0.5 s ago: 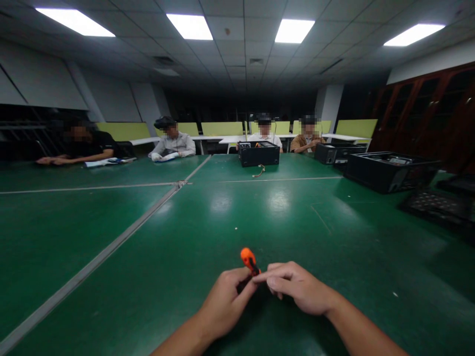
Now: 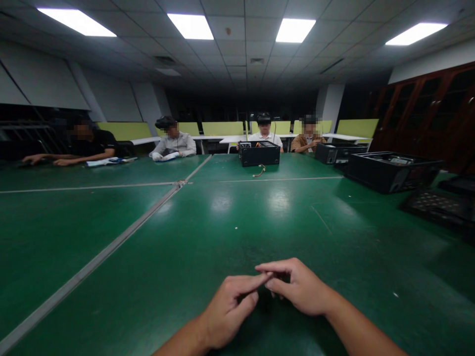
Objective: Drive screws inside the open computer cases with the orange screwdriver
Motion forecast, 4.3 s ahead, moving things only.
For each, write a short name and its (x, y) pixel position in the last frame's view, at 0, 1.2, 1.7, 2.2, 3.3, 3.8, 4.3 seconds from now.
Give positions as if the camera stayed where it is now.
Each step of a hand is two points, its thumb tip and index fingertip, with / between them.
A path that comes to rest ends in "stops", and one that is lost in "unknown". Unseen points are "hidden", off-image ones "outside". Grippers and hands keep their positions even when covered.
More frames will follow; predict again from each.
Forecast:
orange and black screwdriver: (266, 281) (242, 260) (368, 283) hidden (261, 220) (253, 317) (310, 226)
open black computer case with yellow-labelled power supply: hidden (461, 232) (461, 232) (404, 265) (229, 277) (229, 273) (263, 272)
CPU cooler fan with yellow logo: hidden hidden hidden (383, 226) (260, 240) (242, 281) (252, 283)
left hand: (259, 296)/(274, 279) (255, 275)/(256, 283) (308, 285)/(297, 312) (360, 248)/(348, 221) (175, 251)/(199, 244) (180, 250)/(201, 245) (247, 324)/(252, 260)
right hand: (266, 286)/(254, 273) (264, 323)/(254, 298) (354, 304)/(340, 287) outside (251, 232)/(256, 234) (258, 318)/(247, 314) (302, 232)/(290, 226)

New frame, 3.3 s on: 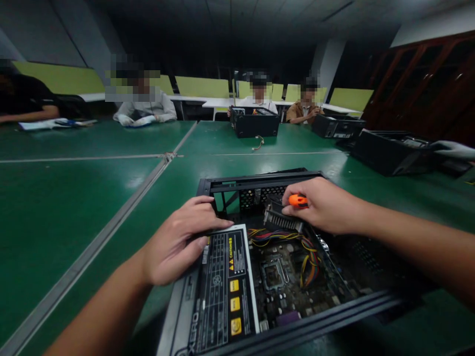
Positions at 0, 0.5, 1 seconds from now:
orange and black screwdriver: (297, 201) (303, 296) (359, 208)
open black computer case with yellow-labelled power supply: (286, 267) (279, 261) (301, 252)
CPU cooler fan with yellow logo: (282, 219) (274, 260) (283, 261)
left hand: (211, 243)/(233, 231) (213, 240)/(233, 231) (302, 304)/(285, 240)
right hand: (287, 214)/(291, 216) (307, 295)/(296, 294) (350, 214)/(335, 208)

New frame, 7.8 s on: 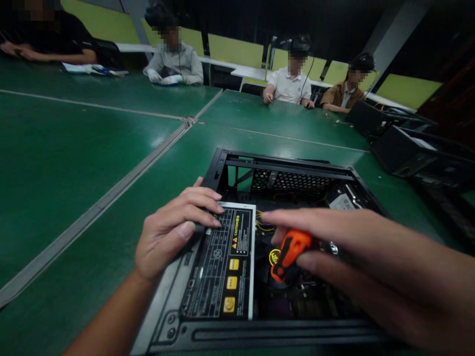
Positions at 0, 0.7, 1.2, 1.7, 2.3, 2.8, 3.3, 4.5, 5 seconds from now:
orange and black screwdriver: (286, 259) (279, 212) (278, 218) outside (435, 326) (223, 239) (331, 246) (304, 226) (320, 277)
open black computer case with yellow-labelled power supply: (278, 257) (278, 255) (278, 257) (326, 268) (331, 303) (52, 187) (36, 133) (45, 163) (45, 163)
left hand: (201, 228)/(220, 232) (202, 226)/(219, 232) (200, 225)/(220, 231) (257, 266)/(262, 251) (269, 253)/(255, 254) (208, 197)/(180, 206) (118, 112)/(100, 118) (276, 236)/(271, 239) (287, 270)/(280, 258)
right hand: (307, 251)/(267, 219) (291, 213)/(265, 194) (269, 229)/(257, 206) outside (416, 282)/(374, 227) (223, 194)/(214, 172) (329, 218)/(309, 196) (325, 217)/(315, 211) (300, 223)/(295, 225)

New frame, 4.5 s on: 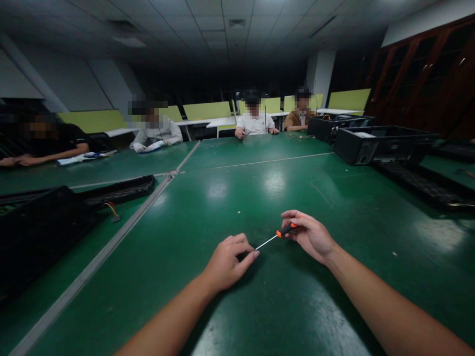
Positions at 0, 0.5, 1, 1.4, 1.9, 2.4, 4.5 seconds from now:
orange and black screwdriver: (279, 234) (303, 280) (274, 278) (257, 249) (254, 243) (272, 243) hidden
open black computer case with red graphics card: (382, 145) (382, 145) (382, 145) (382, 145) (382, 145) (382, 145) (304, 256)
left hand: (257, 254)/(256, 258) (272, 284)/(265, 274) (279, 284)/(280, 272) (262, 253)/(261, 250) (255, 243)/(248, 231) (266, 262)/(269, 253) (247, 225)/(237, 231)
right hand: (292, 220)/(284, 217) (272, 232)/(272, 237) (269, 239)/(262, 252) (263, 274)/(258, 257) (264, 266)/(258, 259) (275, 244)/(273, 236) unknown

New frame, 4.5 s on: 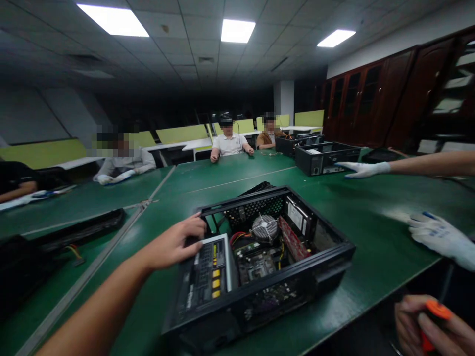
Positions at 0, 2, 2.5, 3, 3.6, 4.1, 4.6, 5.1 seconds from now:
orange and black screwdriver: hidden hidden (358, 281) (256, 220) (212, 238) (209, 242) (198, 264) (198, 271)
open black computer case with red graphics card: (256, 262) (228, 271) (228, 271) (215, 277) (201, 282) (201, 283) (198, 278) (198, 279)
CPU cooler fan with blue logo: (265, 228) (218, 282) (217, 290) (211, 295) stops
left hand: (208, 245)/(202, 251) (206, 303)/(226, 264) (207, 313)/(226, 267) (110, 289)/(136, 276) (104, 303)/(130, 295) (102, 297)/(130, 293) stops

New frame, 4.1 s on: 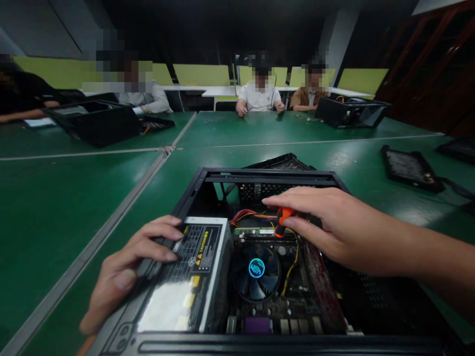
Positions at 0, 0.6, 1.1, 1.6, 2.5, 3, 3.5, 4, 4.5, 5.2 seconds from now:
orange and black screwdriver: (282, 223) (292, 269) (289, 278) (258, 268) (221, 289) (235, 224) (233, 230) (226, 233) (451, 281) (327, 295)
open black computer case with red graphics card: (260, 269) (259, 265) (259, 266) (256, 266) (250, 271) (242, 275) (237, 272) (251, 271) (282, 263) (186, 271)
left hand: (132, 267)/(168, 264) (140, 270)/(173, 266) (138, 273)/(172, 264) (139, 271)/(173, 267) (135, 285)/(172, 271) (129, 289)/(170, 272) (129, 290)/(169, 273) (133, 289)/(170, 271) (293, 284)/(265, 277) (215, 282)/(208, 266)
right hand: (285, 220)/(261, 207) (314, 274)/(278, 259) (306, 293)/(278, 269) (276, 277)/(239, 262) (246, 297)/(200, 293) (248, 218)/(225, 209) (248, 224)/(222, 215) (233, 234)/(208, 217) (420, 250)/(384, 229) (299, 294)/(290, 230)

